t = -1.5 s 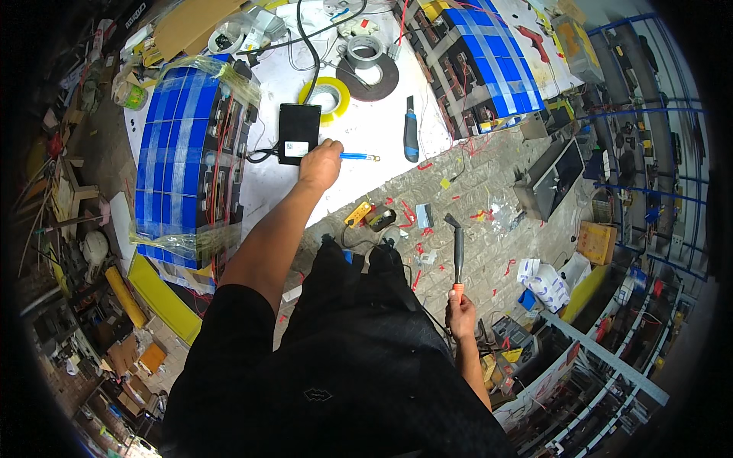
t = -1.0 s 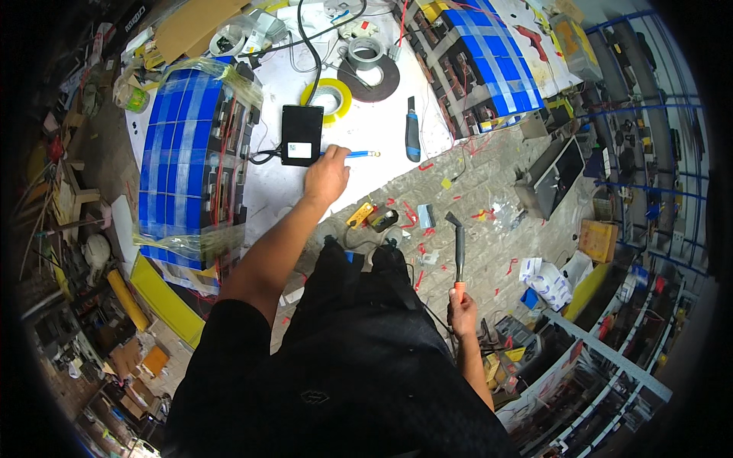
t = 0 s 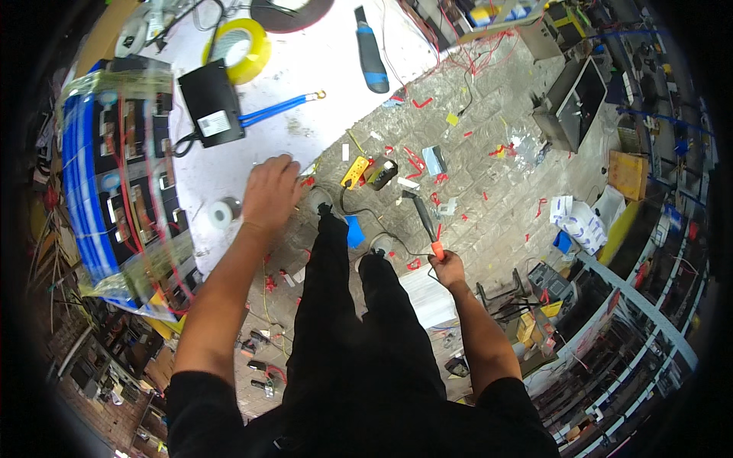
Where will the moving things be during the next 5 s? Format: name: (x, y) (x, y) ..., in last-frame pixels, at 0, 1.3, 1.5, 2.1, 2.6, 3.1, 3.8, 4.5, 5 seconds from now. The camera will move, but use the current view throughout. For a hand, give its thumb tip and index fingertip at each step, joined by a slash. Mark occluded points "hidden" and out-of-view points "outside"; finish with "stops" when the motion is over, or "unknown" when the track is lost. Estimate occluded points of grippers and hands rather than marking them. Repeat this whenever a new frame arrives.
soldering iron with orange handle: (428, 227) (384, 192) (384, 191) (381, 196) stops
black box module with blue wires and black cable: (212, 104) (212, 104) (212, 104) (212, 104) (212, 104) (231, 99) (258, 51) (251, 52) (251, 52)
left hand: (295, 184)/(296, 166) (267, 191)/(267, 172) (268, 190)/(267, 172) (294, 187)/(294, 169) (269, 164)/(241, 142) (228, 84)/(209, 83) (236, 35)/(233, 42) (189, 47)/(190, 47) (227, 118)/(230, 119)
right hand: (430, 256)/(433, 258) (393, 218)/(405, 212) (386, 214)/(397, 212) (427, 284)/(431, 277) (455, 322)/(455, 323) unknown

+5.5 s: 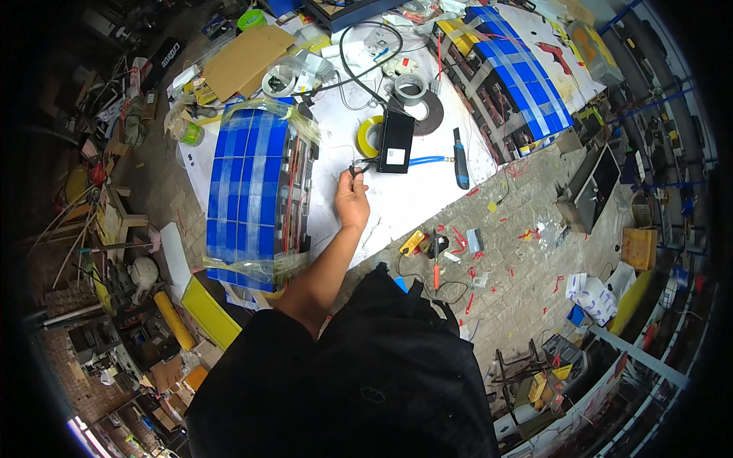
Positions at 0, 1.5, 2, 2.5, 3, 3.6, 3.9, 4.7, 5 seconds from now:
black box module with blue wires and black cable: (396, 142) (402, 158) (415, 155) (405, 151) (421, 159) (435, 182) (445, 201) (430, 204) (423, 196)
left hand: (359, 176)/(359, 171) (378, 142)/(374, 140) (384, 129)/(381, 129) (397, 115)/(391, 107) (416, 114)/(403, 110) (399, 139)/(402, 132) (378, 140)/(384, 130) (381, 142)/(387, 139) (378, 137)/(391, 139)

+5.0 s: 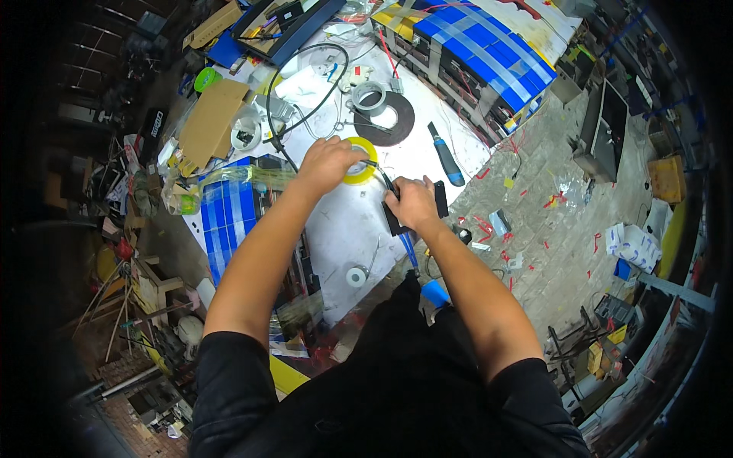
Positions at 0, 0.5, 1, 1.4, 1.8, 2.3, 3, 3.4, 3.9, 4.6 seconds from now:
yellow tape roll: (356, 159) (356, 159) (356, 159) (352, 162) (334, 149) (321, 147) stops
left hand: (348, 163)/(363, 161) (350, 167)/(360, 147) (370, 256)/(358, 239) (359, 190)/(348, 164) (349, 163)/(350, 156) (358, 216)/(337, 197) (379, 397)/(378, 400) (372, 368)/(367, 361) (343, 394)/(345, 395) (356, 396)/(356, 396)
right hand: (390, 197)/(396, 190) (469, 269)/(477, 254) (506, 359)/(504, 362) (540, 357)/(538, 358) (515, 383)/(511, 387) (508, 374)/(505, 376) (548, 331)/(546, 331) (517, 351)/(515, 351) (475, 340)/(475, 336) (369, 276)/(362, 256)

